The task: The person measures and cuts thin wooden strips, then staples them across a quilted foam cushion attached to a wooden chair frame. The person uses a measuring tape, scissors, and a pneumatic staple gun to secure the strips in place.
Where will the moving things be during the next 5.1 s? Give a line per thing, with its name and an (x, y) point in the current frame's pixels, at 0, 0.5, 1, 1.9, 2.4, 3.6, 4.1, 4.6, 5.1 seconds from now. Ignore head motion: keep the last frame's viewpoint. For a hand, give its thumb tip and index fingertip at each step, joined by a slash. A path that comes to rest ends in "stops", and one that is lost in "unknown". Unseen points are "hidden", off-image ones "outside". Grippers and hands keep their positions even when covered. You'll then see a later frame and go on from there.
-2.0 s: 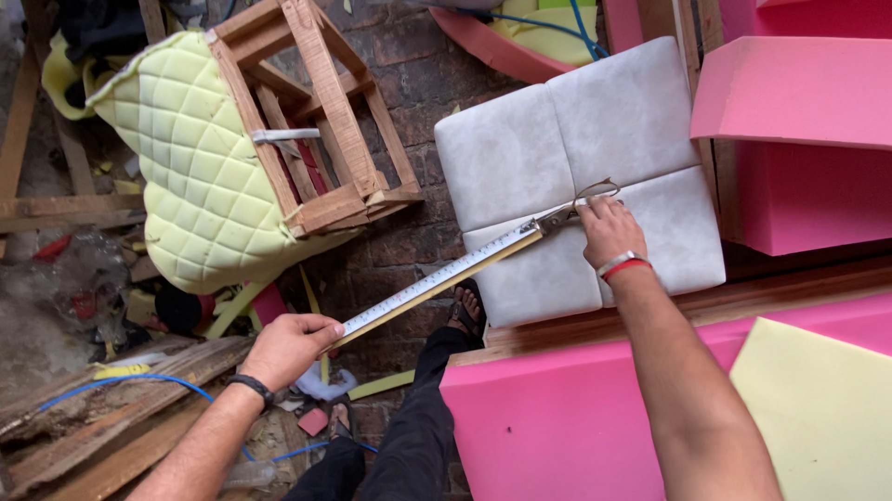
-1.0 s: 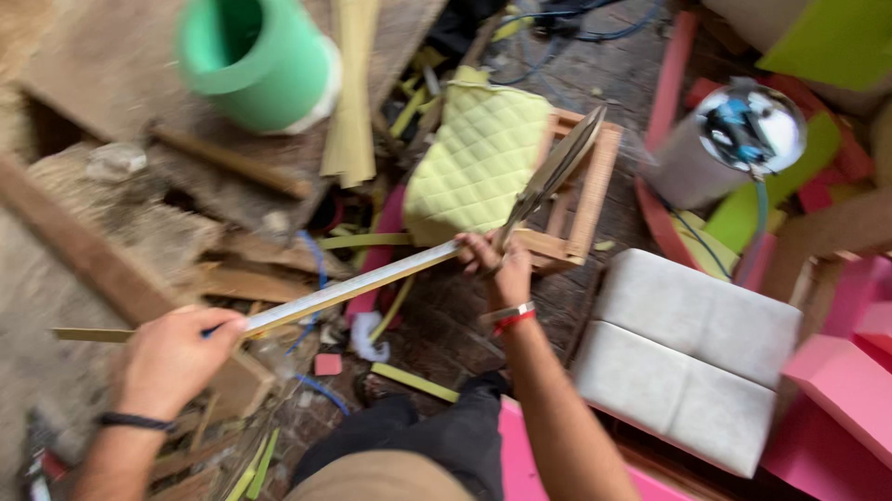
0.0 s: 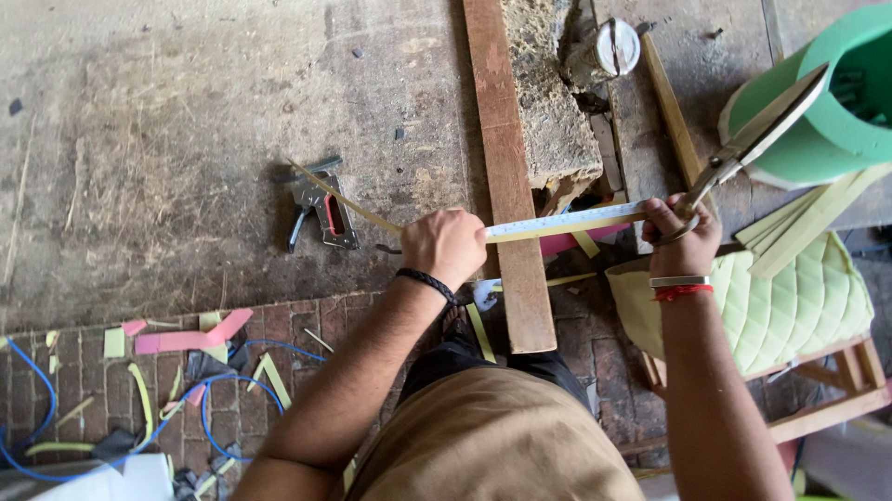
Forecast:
small blue measuring tape with white blade: (560, 220) (538, 196) (545, 175) (472, 157) (521, 135) (540, 151) (537, 151) (526, 138) (399, 96)
large metal scissors: (742, 146) (724, 85) (727, 70) (609, 169) (473, 225) (471, 214) (469, 215) (465, 211) (456, 215)
long thin tan strip: (488, 239) (459, 234) (468, 209) (406, 214) (437, 191) (439, 197) (437, 198) (423, 194) (402, 212)
left hand: (472, 229)/(470, 241) (451, 226)/(452, 232) (456, 198)/(456, 206) (396, 208)/(394, 211) (427, 185)/(425, 198) (440, 192)/(439, 205) (440, 191)/(438, 203) (437, 177)/(435, 192) (383, 152)/(388, 159)
right hand: (654, 201)/(670, 203) (637, 156)/(653, 154) (644, 141)/(659, 142) (574, 256)/(583, 253) (480, 291)/(490, 282) (467, 282)/(485, 277) (468, 276)/(487, 280) (464, 262)/(479, 276) (460, 260)/(476, 277)

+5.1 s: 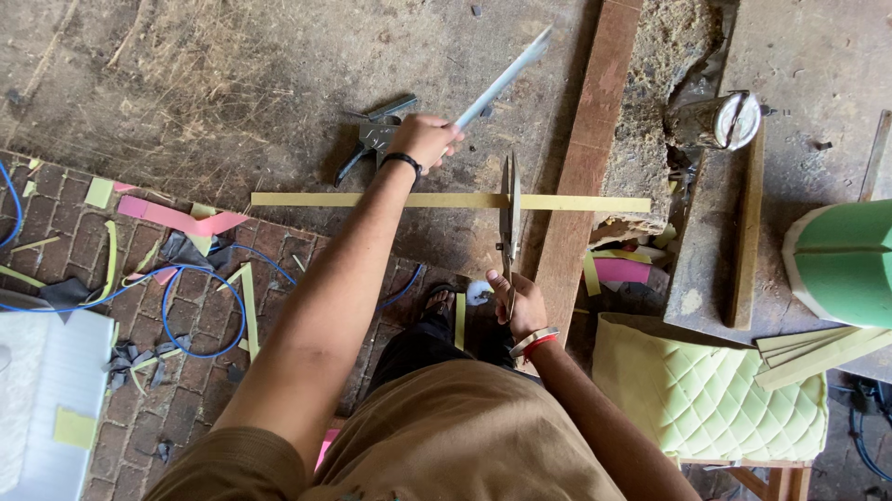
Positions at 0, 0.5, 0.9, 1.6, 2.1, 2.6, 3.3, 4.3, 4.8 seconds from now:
large metal scissors: (509, 230) (509, 227) (500, 225) (490, 158) (490, 158) (490, 158) (490, 158) hidden hidden
long thin tan strip: (452, 200) (449, 198) (398, 201) (365, 193) (403, 194) (466, 216) (687, 407) (808, 461) (774, 454)
short thin tan strip: hidden hidden hidden (576, 183) (580, 220) (614, 283) outside outside outside
left hand: (459, 132)/(459, 140) (482, 199)/(469, 212) (472, 198)/(457, 209) (459, 192)/(456, 200) (497, 224)/(491, 226) (564, 265)/(553, 264) (780, 497)/(759, 471) (824, 480)/(804, 466) (800, 479)/(778, 470)
right hand: (490, 272)/(496, 293) (490, 268)/(499, 295) (480, 268)/(492, 295) (514, 213)/(533, 185) (554, 211)/(570, 212) (600, 300)/(619, 289) outside outside outside

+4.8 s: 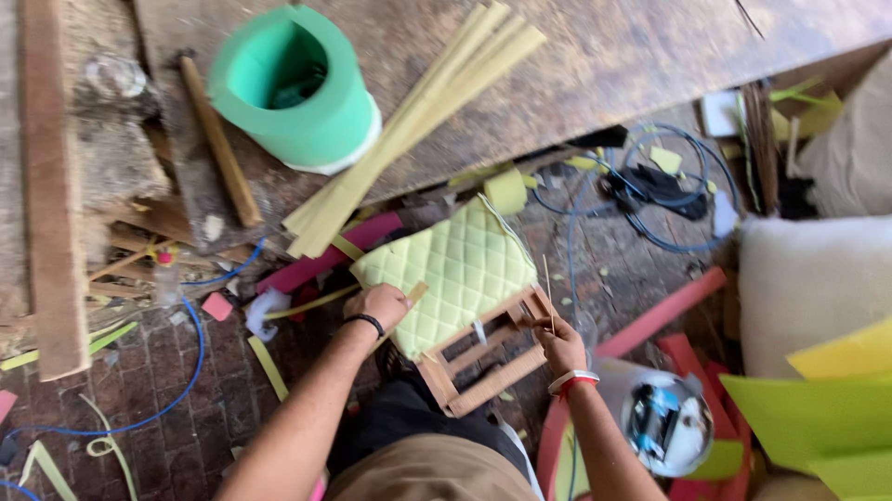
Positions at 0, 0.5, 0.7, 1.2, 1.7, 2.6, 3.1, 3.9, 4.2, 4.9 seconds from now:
small blue measuring tape with white blade: hidden hidden hidden hidden hidden (349, 365) outside outside hidden hidden
long thin tan strip: (414, 295) (355, 331) (365, 341) (383, 343) (376, 316) (403, 311) (403, 311) (403, 311) (403, 313) (385, 318)
short thin tan strip: (548, 292) (469, 233) (527, 265) (503, 317) (494, 327) (469, 319) (458, 307) (474, 307) (494, 315) (492, 328)
left hand: (410, 302)/(404, 306) (398, 300)/(389, 304) (415, 313)/(410, 316) (445, 319)/(436, 323) (438, 312)/(436, 300) (356, 350)/(351, 342) outside outside (399, 378)/(396, 368) (468, 309)/(469, 294)
right hand: (535, 326)/(532, 324) (470, 275)/(475, 269) (502, 304)/(510, 298) (503, 342)/(504, 332) (501, 352)/(508, 335) (483, 345)/(485, 326) (479, 335)/(481, 322) (488, 330)/(491, 316) (497, 343)/(506, 325) (495, 349)/(503, 333)

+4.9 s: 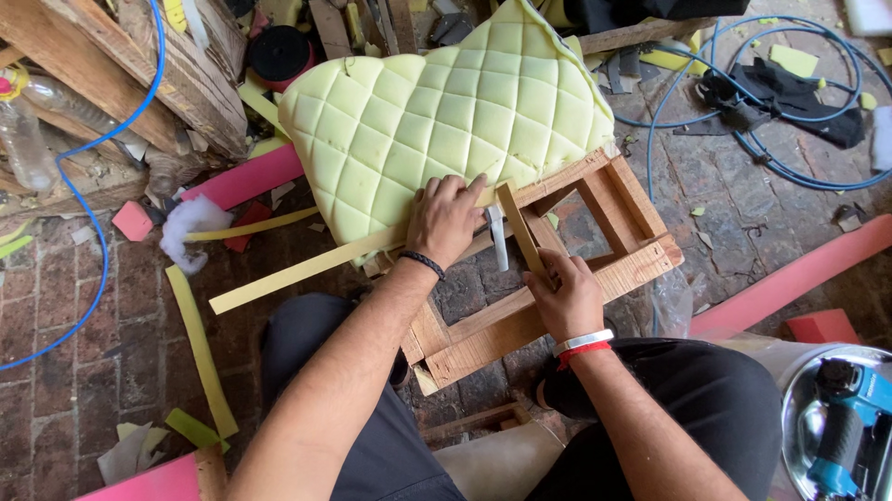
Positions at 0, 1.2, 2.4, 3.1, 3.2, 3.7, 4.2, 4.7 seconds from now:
long thin tan strip: (360, 248) (362, 242) (364, 239) (363, 237) (364, 237) (360, 230) (356, 224) (340, 226)
short thin tan strip: (521, 234) (527, 252) (531, 251) (532, 251) (534, 250) (531, 246) stops
blue pneumatic staple gun: (845, 424) (845, 424) (845, 424) (845, 424) (845, 424) (845, 424) (845, 424) (853, 393)
left hand: (480, 214)/(484, 186) (494, 193)/(488, 184) (496, 177)/(486, 177) (492, 172)/(487, 171) (491, 172)/(487, 169) (496, 169)/(501, 167) (497, 168)/(500, 164) (491, 175)/(493, 171)
right hand: (525, 276)/(540, 249) (559, 279)/(555, 254) (567, 327)/(550, 287) (564, 326)/(551, 285) (563, 326)/(551, 285) (560, 321)/(549, 282) (583, 309)/(583, 271) (808, 402)/(882, 405)

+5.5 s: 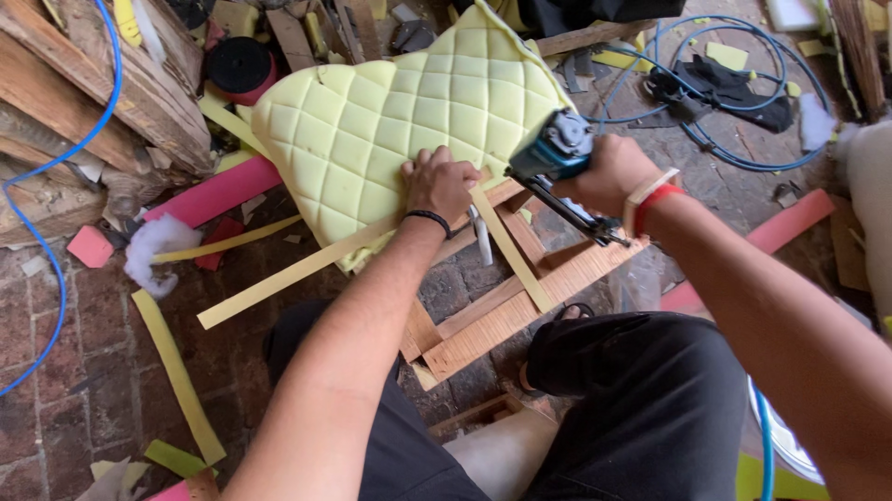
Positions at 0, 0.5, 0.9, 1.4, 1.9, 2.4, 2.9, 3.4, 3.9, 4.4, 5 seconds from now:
short thin tan strip: (511, 250) (511, 250) (511, 250) (511, 250) (511, 250) (486, 210) (437, 238) (457, 268) (461, 275) (457, 267) (461, 266)
blue pneumatic staple gun: (571, 170) (536, 160) (533, 162) (530, 161) (516, 143) (523, 147) (523, 147) (523, 147) (523, 147) (523, 147) (523, 127)
left hand: (471, 178)/(478, 179) (476, 189)/(481, 189) (475, 187)/(463, 164) (474, 181)/(465, 161) (418, 214)/(402, 212) (418, 198)/(417, 210) (431, 203)/(423, 202) (428, 196)/(422, 197) (433, 200)/(422, 202) (430, 198)/(425, 203) (427, 193)/(423, 196)
right hand: (564, 191)/(582, 179) (540, 184)/(556, 176) (536, 181)/(555, 175) (528, 181)/(546, 180) (492, 177)/(510, 112) (492, 230)/(502, 214) (443, 262)/(446, 232) (503, 341)/(472, 282) (503, 346)/(477, 298) (501, 346)/(485, 312) (522, 163)/(539, 114)

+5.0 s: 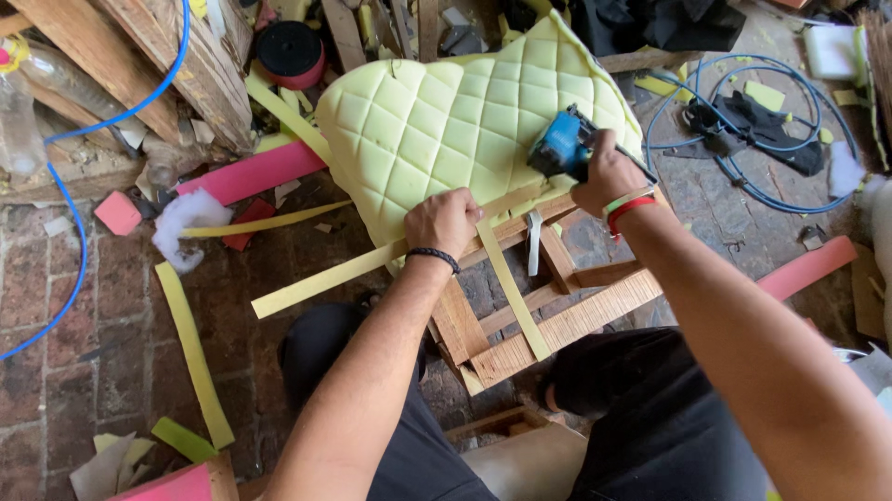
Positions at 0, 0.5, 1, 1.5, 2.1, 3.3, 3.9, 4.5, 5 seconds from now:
blue pneumatic staple gun: (583, 153) (590, 188) (571, 188) (551, 191) (575, 158) (567, 182) (586, 170) (578, 170) (644, 197)
right hand: (575, 188)/(598, 142) (574, 200)/(588, 210) (563, 205)/(580, 215) (544, 210)/(560, 220) (557, 180)/(574, 161) (561, 204)/(588, 198) (579, 197)/(603, 199) (574, 195)/(598, 191) (639, 171)/(620, 191)

